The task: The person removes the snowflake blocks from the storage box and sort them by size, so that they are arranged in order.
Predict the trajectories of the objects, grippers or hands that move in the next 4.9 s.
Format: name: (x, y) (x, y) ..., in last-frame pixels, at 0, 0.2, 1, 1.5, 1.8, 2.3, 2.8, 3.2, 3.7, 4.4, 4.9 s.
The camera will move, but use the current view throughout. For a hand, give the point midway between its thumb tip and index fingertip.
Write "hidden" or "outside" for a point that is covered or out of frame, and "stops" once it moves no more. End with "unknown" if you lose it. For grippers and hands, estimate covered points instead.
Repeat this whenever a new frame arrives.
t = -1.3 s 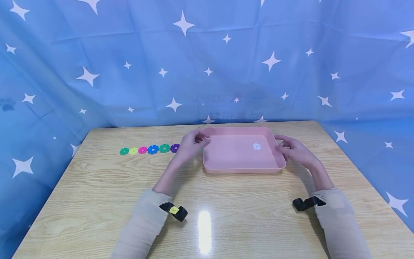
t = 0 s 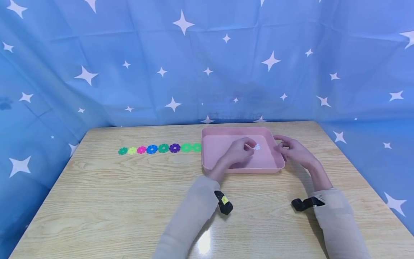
white snowflake block: (257, 147) (257, 147) (249, 150) (247, 152) (242, 150) (231, 145) (210, 139) (192, 139) (164, 140) (116, 145) (111, 151)
left hand: (260, 148) (262, 149) (257, 152) (255, 150) (249, 148) (237, 143) (215, 136) (197, 136) (168, 137) (119, 143) (113, 149)

